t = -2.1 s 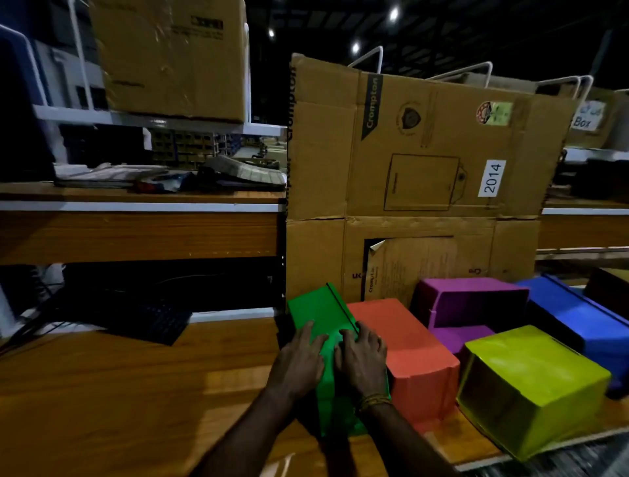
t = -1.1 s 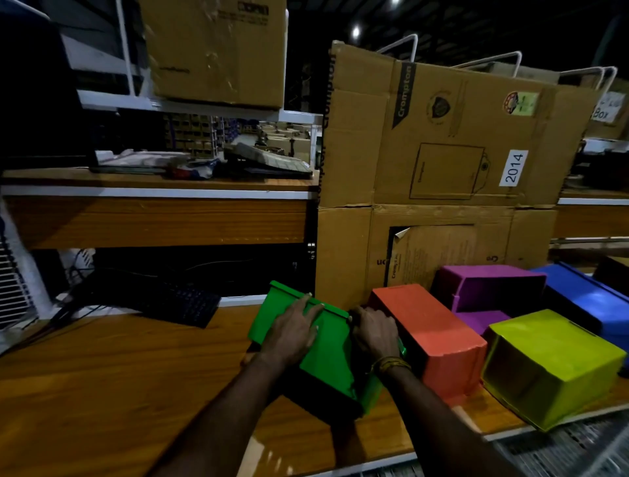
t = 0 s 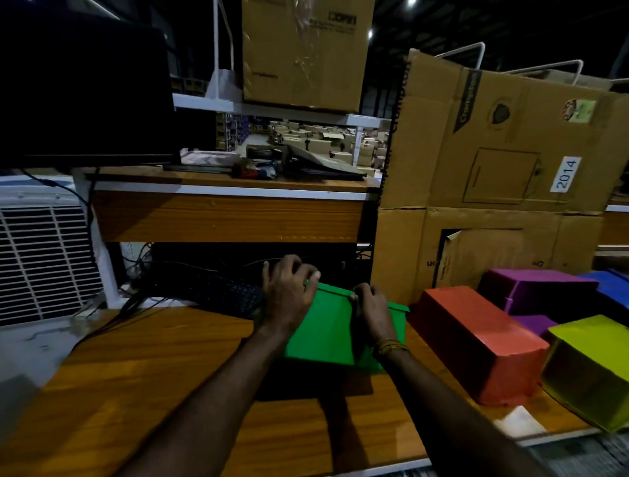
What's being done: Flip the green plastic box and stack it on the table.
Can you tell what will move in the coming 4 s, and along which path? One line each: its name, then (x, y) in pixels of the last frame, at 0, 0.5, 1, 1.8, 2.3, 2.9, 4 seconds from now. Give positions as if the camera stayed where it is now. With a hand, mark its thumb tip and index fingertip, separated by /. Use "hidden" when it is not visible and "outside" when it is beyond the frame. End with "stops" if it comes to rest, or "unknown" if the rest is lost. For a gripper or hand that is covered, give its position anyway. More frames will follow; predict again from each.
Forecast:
green plastic box: (332, 329) (309, 326) (311, 334) (316, 360) (300, 352) (296, 351) (272, 378)
left hand: (310, 273)/(308, 270) (266, 281)/(245, 270) (271, 289)/(268, 293) (300, 365)/(291, 358) (351, 386)/(348, 368) (312, 381)/(308, 366) (227, 387)/(237, 364)
right hand: (355, 294)/(357, 292) (357, 299)/(357, 298) (366, 310)/(359, 299) (375, 371)/(361, 363) (357, 367)/(356, 354) (336, 371)/(329, 367) (319, 371)/(321, 352)

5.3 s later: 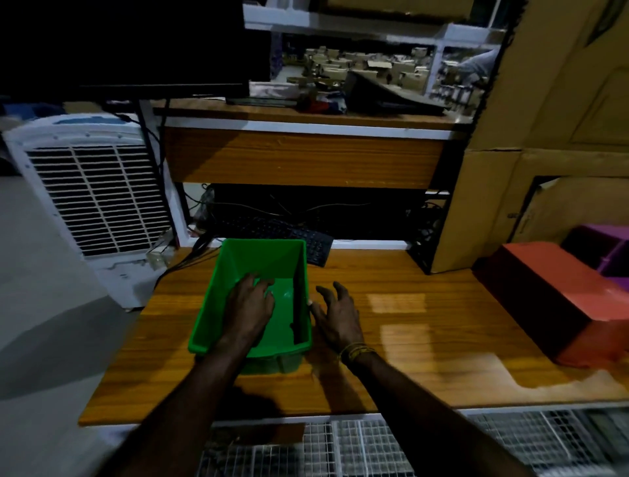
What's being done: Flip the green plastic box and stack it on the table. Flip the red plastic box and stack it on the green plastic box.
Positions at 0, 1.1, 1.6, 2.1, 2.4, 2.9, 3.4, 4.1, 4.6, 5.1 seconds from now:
red plastic box: (560, 303) (552, 297) (546, 304) (538, 284) (508, 278) (467, 275) (465, 269) (487, 273) (483, 283) (456, 303)
left hand: (269, 295)/(270, 284) (565, 304)/(541, 283) (575, 295)/(549, 278) (546, 300)/(520, 263) (512, 272)/(481, 259) (435, 258)/(442, 263) (445, 255)/(424, 258) (491, 290)/(489, 241) (491, 292)/(493, 241) (476, 300)/(456, 298)
right hand: (312, 299)/(321, 286) (593, 294)/(598, 286) unknown

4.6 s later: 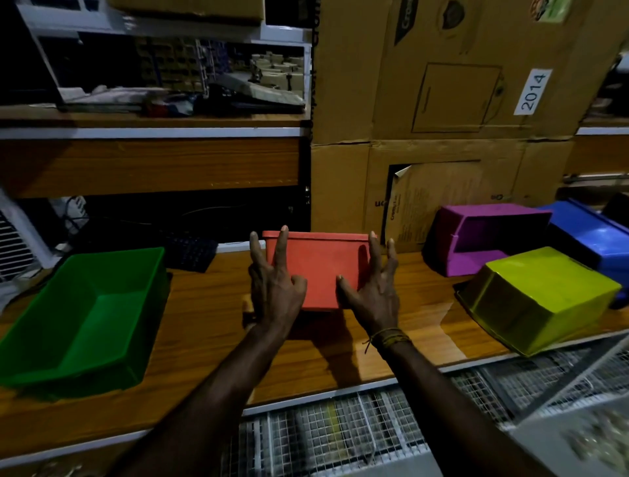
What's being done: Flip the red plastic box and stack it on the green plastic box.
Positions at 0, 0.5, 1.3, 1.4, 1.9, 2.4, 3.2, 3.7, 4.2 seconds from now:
red plastic box: (319, 270) (303, 294) (274, 299) (264, 291) (246, 292) (263, 290) (249, 290) (254, 301) (267, 299)
left hand: (295, 279)/(284, 230) (284, 288)/(269, 289) (269, 322)/(262, 322) (291, 329)/(283, 323) (254, 338)/(260, 320) (248, 334)/(252, 311) (274, 324)/(268, 324) (227, 327)/(248, 312) (252, 323)/(254, 312)
right hand: (340, 275)/(375, 235) (349, 299)/(345, 297) (314, 332)/(309, 321) (304, 332)/(299, 322) (287, 321)/(280, 303) (281, 318)/(269, 303) (292, 324)/(288, 312) (302, 312)/(300, 299) (294, 314)/(293, 303)

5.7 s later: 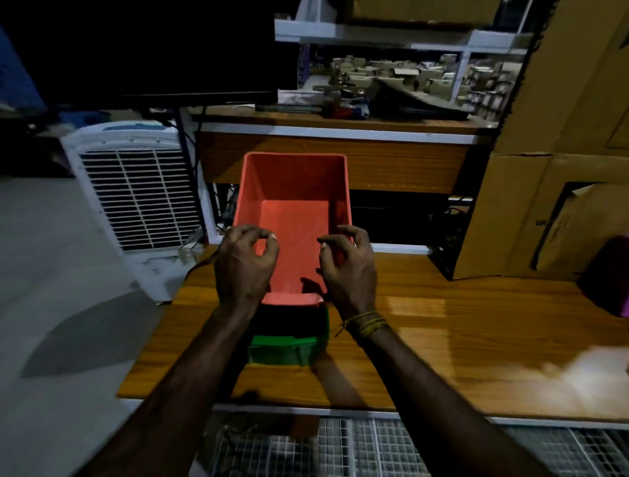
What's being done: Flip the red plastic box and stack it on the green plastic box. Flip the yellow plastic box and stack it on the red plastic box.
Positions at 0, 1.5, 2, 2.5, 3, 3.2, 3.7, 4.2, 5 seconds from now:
red plastic box: (293, 228) (273, 287) (260, 286) stops
yellow plastic box: outside outside outside outside outside outside outside outside (626, 342)
left hand: (269, 238)/(268, 237) (299, 296)/(294, 282) (432, 306)/(425, 284) (580, 343)/(574, 316) outside outside outside outside outside/(606, 318)
right hand: (326, 246)/(321, 240) (324, 306)/(330, 284) (444, 310)/(447, 289) (593, 344)/(599, 325) outside outside outside outside outside

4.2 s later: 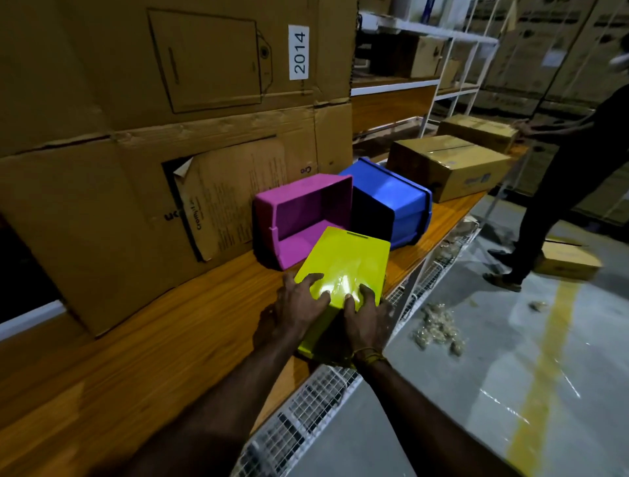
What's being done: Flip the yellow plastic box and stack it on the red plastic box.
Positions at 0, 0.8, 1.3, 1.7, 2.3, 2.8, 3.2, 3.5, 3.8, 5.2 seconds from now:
yellow plastic box: (342, 287) (252, 323) (91, 373) (17, 420) outside outside outside outside outside outside
left hand: (327, 295)/(320, 278) (222, 400)/(176, 361) outside outside unknown
right hand: (347, 298)/(363, 289) (252, 399)/(301, 351) outside/(107, 466) outside outside outside outside outside outside outside

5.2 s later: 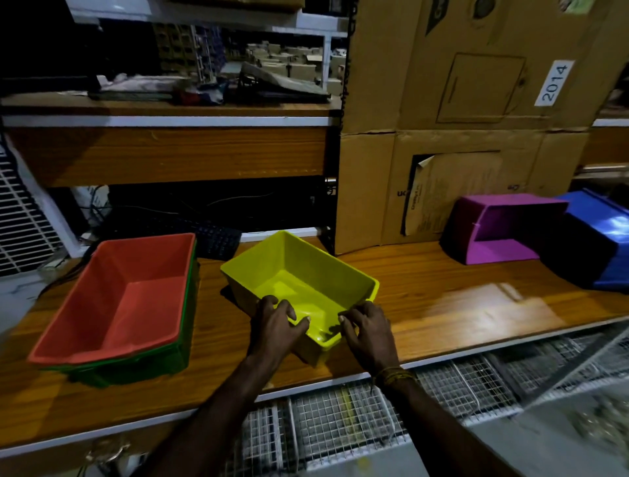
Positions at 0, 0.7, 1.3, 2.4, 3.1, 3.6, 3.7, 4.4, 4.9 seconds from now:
yellow plastic box: (300, 292) (302, 294) (301, 292) (148, 209) (148, 284) (145, 288) (142, 287) (142, 287) hidden
left hand: (309, 318)/(295, 318) (295, 325)/(295, 309) (297, 313)/(292, 303) (59, 229)/(68, 218) (81, 294)/(77, 280) (116, 294)/(107, 281) (147, 286)/(140, 271) (371, 290)/(368, 273) (458, 285)/(455, 265)
right hand: (343, 318)/(345, 318) (334, 317)/(334, 306) (333, 308)/(333, 300) (138, 247)/(139, 242) (125, 303)/(137, 290) (147, 301)/(167, 281) (172, 296)/(189, 278) (394, 294)/(395, 282) (476, 302)/(479, 288)

